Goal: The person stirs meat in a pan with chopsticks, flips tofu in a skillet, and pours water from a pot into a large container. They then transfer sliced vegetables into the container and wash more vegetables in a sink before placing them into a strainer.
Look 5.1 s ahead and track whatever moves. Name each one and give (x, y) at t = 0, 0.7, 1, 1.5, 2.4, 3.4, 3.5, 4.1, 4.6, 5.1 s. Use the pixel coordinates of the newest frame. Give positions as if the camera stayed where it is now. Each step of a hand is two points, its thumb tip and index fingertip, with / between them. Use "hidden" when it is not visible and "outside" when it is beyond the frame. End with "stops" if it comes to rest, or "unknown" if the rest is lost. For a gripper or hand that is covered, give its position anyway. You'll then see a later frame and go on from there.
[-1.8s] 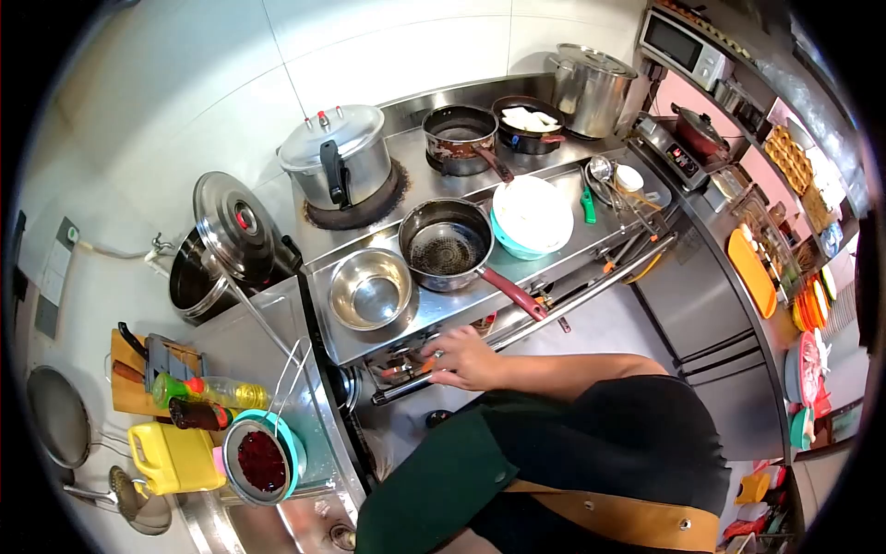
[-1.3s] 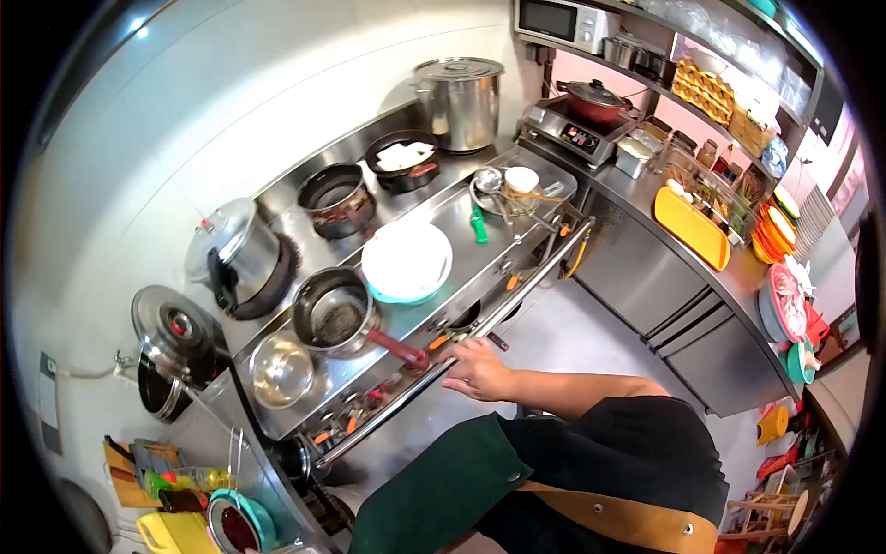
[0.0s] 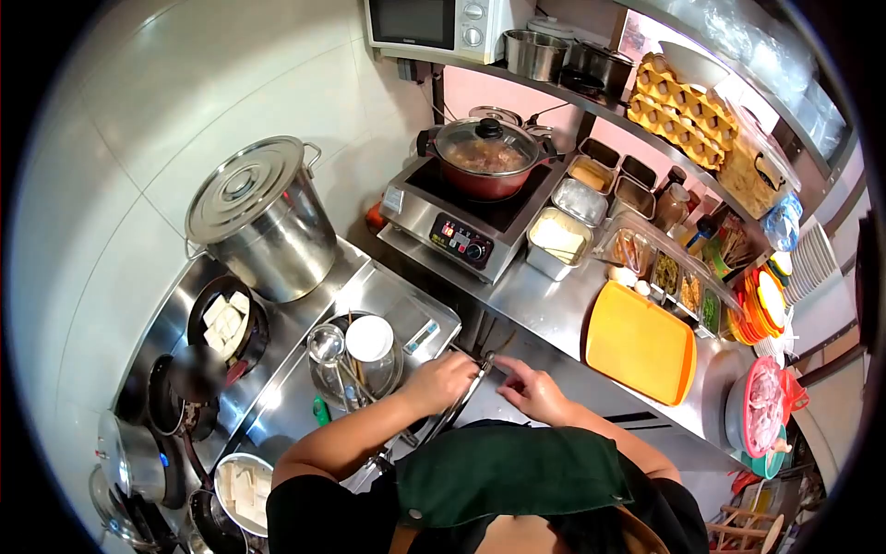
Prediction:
glass pot lid with black knob: (486, 144) (498, 142) (494, 137) (479, 90) (471, 87) (483, 87) (483, 87) (479, 81) stops
pair of wooden chopsticks: (354, 377) (654, 210) (643, 184) (489, 188) (504, 151) (530, 156) (535, 139) (512, 157) (517, 161) (534, 156)
left hand: (465, 380)/(469, 373) (498, 126)/(488, 113) (498, 118)/(483, 111) (456, 79)/(456, 85) (441, 74)/(444, 80) (456, 74)/(457, 82) (455, 73)/(457, 81) (452, 67)/(454, 76) (452, 67)/(454, 75) (450, 72)/(451, 82)
right hand: (505, 391)/(500, 371) (664, 189)/(660, 189) (666, 169)/(655, 171) (506, 155)/(503, 153) (510, 129)/(510, 132) (533, 131)/(535, 135) (533, 115)/(534, 121) (518, 126)/(515, 128) (519, 139)/(519, 140) (540, 130)/(540, 131)

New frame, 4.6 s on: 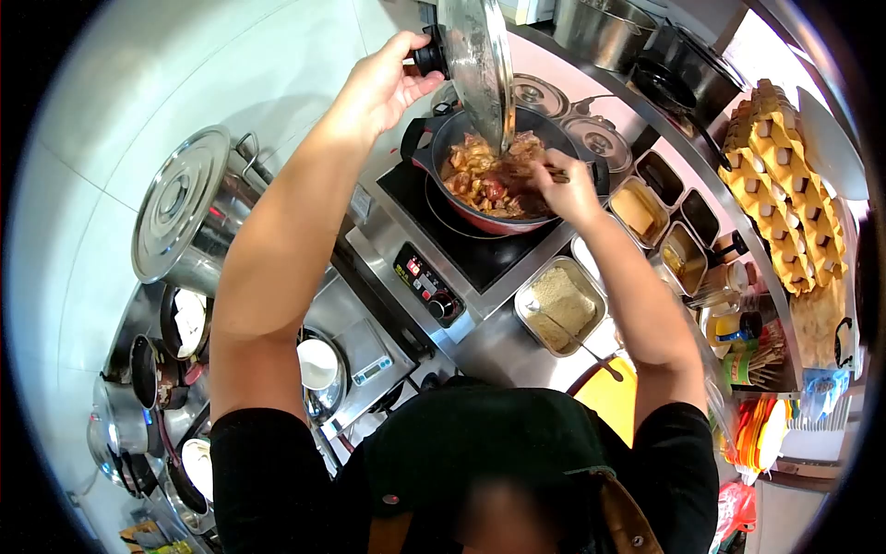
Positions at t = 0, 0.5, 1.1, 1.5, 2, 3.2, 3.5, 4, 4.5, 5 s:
glass pot lid with black knob: (478, 61) (477, 60) (455, 62) (460, 66) (450, 71) (472, 73) (484, 74) (469, 76) (459, 77) (467, 72)
pair of wooden chopsticks: (543, 172) (566, 176) (561, 166) (545, 167) (565, 177) (575, 175) (536, 174) (569, 165) (572, 159) (570, 142)
left hand: (423, 39)/(432, 50) (423, 46)/(430, 60) (404, 50)/(418, 55) (408, 54)/(420, 61) (402, 60)/(410, 73) (421, 59)/(428, 73) (435, 59)/(441, 73) (420, 63)/(427, 76) (411, 66)/(420, 78) (420, 61)/(426, 73)
right hand: (538, 167)/(540, 167) (575, 167)/(574, 167) (566, 157)/(562, 163) (547, 163)/(545, 163) (570, 162)/(572, 163) (602, 155)/(593, 166) (548, 154)/(540, 161) (576, 149)/(577, 158) (577, 146)/(580, 152) (574, 130)/(570, 138)

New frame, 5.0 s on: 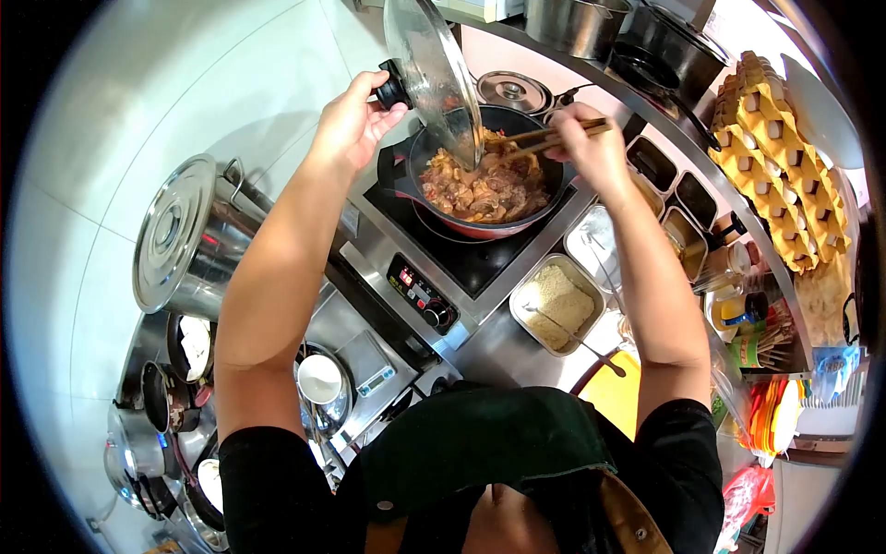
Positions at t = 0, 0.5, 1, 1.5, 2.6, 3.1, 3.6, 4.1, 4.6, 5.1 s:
glass pot lid with black knob: (433, 79) (420, 83) (451, 80) (456, 84) (494, 165) (480, 162) (484, 163) (466, 164) stops
pair of wooden chopsticks: (547, 138) (535, 168) (540, 147) (550, 139) (706, 272) (689, 278) (684, 276) (670, 274) (666, 282) (652, 306)
red two-handled pot of meat: (486, 173) (486, 173) (486, 173) (486, 173) (486, 173) (486, 173) (486, 173) (481, 179) (459, 186) (461, 184)
left hand: (384, 74)/(393, 85) (371, 81)/(381, 90) (404, 77)/(407, 87) (414, 75)/(413, 87) (509, 140)/(488, 119) (500, 145)/(479, 123) (502, 146)/(482, 118) (389, 173)/(391, 178) (384, 274)/(386, 271) (374, 189)/(370, 183)
right hand: (549, 125)/(546, 134) (540, 154)/(541, 155) (532, 138)/(535, 138) (556, 133)/(557, 135) (756, 297)/(745, 291) (733, 306)/(723, 302) (726, 302)/(716, 297) (718, 297)/(705, 293) (718, 324)/(710, 316) (706, 340)/(697, 331)

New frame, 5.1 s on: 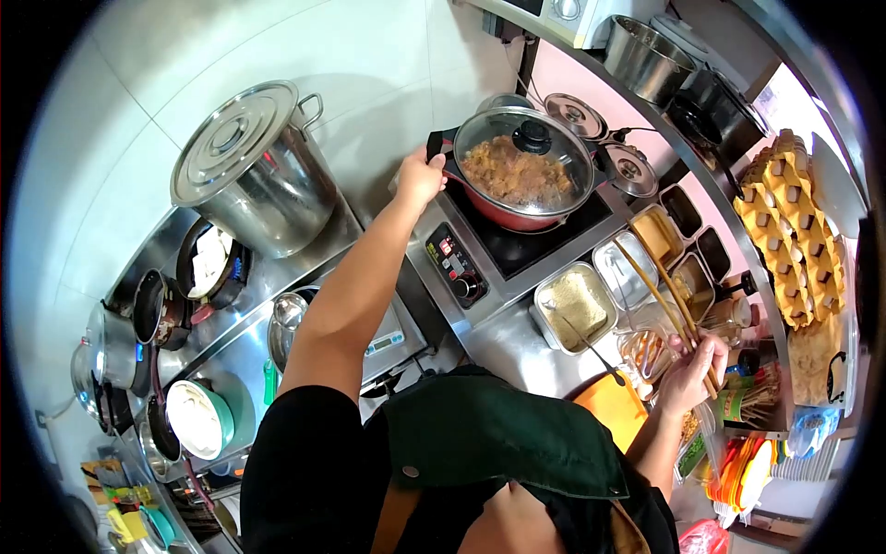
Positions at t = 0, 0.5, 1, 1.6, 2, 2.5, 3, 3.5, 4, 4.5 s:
pair of wooden chopsticks: (669, 307) (659, 295) (652, 299) (640, 301) (634, 298) (631, 299) (625, 298) (620, 297) (616, 300) (627, 319)
left hand: (445, 156)/(441, 152) (453, 171)/(446, 162) (471, 300)/(464, 282) (472, 295)/(455, 281) (468, 298)/(457, 280) (467, 301)/(440, 275) (469, 301)/(443, 280) (470, 299)/(441, 278) (468, 299)/(458, 278) (467, 296)/(454, 284)
right hand: (710, 344)/(703, 337) (701, 330)/(694, 323) (694, 333)/(687, 326) (685, 339)/(677, 332) (680, 336)/(672, 327) (678, 334)/(671, 328) (671, 332)/(663, 325) (668, 332)/(660, 326) (665, 334)/(657, 327) (673, 352)/(668, 344)

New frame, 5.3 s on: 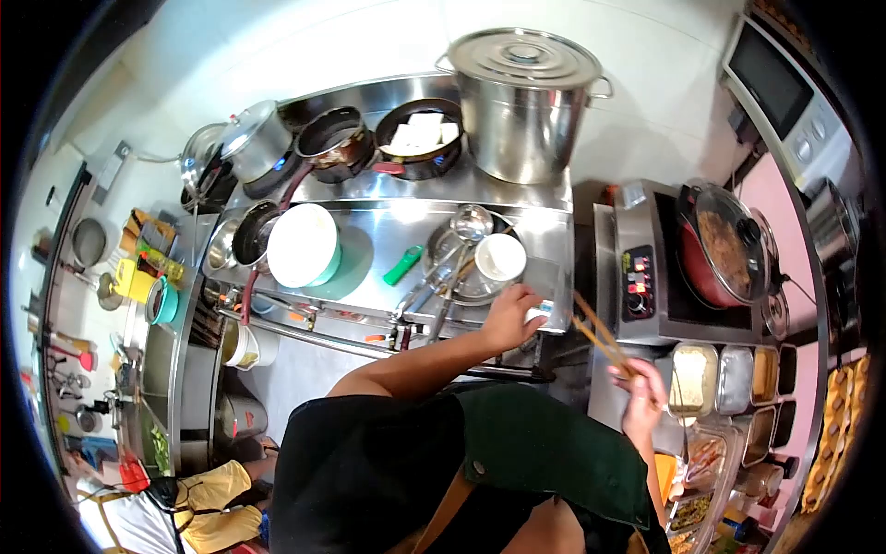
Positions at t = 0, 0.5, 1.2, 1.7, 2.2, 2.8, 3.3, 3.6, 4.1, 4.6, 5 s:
pair of wooden chopsticks: (605, 339) (452, 284) (464, 240) (363, 120) (369, 129) (397, 116) (375, 110) (364, 132) (381, 118) (387, 113) (410, 104)
white tofu slice: hidden (404, 136) (404, 136) (404, 136) (401, 134) (396, 131) (364, 130) (360, 127) (371, 127) hidden hidden
left hand: (542, 320)/(540, 300) (356, 329)/(352, 319) (325, 313)/(322, 305) (254, 268)/(253, 261) (229, 268)/(229, 263) (243, 260)/(241, 254) stops
right hand: (637, 374)/(630, 363) (455, 317)/(458, 309) (478, 228)/(479, 230) (365, 115)/(371, 115) (361, 109)/(369, 110) (399, 100)/(406, 104) (377, 103)/(380, 107) (367, 134)/(368, 133) (381, 117)/(383, 117) (385, 112)/(387, 110) (415, 91)/(422, 94)

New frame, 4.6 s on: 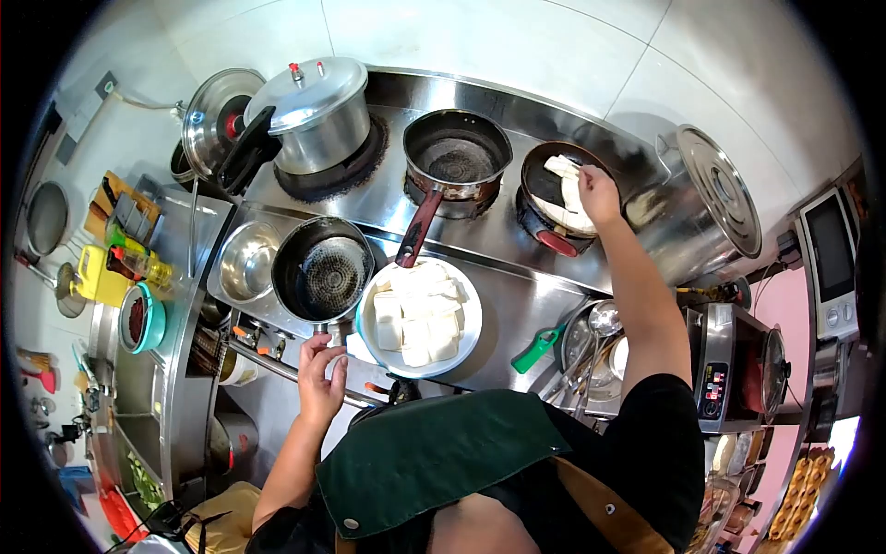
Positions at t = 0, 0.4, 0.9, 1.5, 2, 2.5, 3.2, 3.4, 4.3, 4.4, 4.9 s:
pair of wooden chopsticks: (581, 176) (594, 168) (593, 167) (573, 164) (566, 184) (575, 185) (574, 203) (597, 201) (669, 287) (654, 309) (599, 377)
white tofu slice: hidden hidden hidden (544, 174) (546, 181) (544, 173) (560, 186) (558, 189) hidden hidden hidden
left hand: (343, 361)/(341, 352) (349, 360)/(347, 350) (353, 356)/(351, 346) (357, 357)/(355, 345) (358, 359)/(357, 348) (352, 361)/(348, 351) (361, 359)/(360, 349) (355, 361)/(353, 351) (353, 369)/(354, 361) (368, 361)/(370, 353) (430, 357)/(433, 348)
right hand: (581, 174)/(581, 172) (611, 160)/(610, 163) (607, 157)/(606, 164) (589, 154)/(584, 158) (587, 175)/(582, 175) (605, 190)/(597, 188) (581, 211)/(579, 205) (604, 215)/(604, 208) (682, 279)/(678, 278) (637, 345)/(638, 340) (623, 361)/(626, 349)

